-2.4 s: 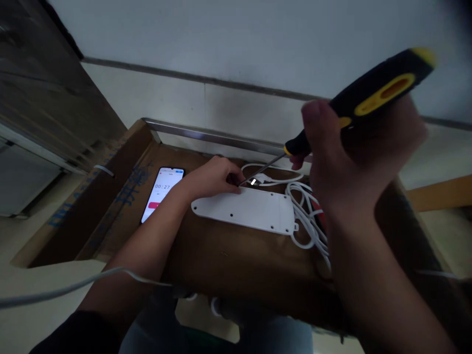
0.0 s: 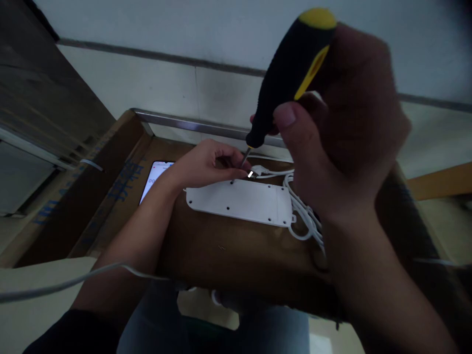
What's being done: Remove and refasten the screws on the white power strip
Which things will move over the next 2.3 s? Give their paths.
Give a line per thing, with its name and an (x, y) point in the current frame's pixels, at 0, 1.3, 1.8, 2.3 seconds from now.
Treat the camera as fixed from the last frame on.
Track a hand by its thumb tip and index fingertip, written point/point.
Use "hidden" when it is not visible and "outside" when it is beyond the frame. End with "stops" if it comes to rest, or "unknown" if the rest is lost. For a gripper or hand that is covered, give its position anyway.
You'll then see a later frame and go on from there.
black and yellow screwdriver: (284, 81) (300, 114) (283, 125) (279, 122)
left hand: (252, 180)/(242, 175) (262, 171)/(251, 163) (262, 165)/(253, 161) (263, 163)/(256, 168)
right hand: (285, 109)/(295, 36) (276, 136)/(293, 41) (264, 138)/(297, 61) (270, 127)/(289, 69)

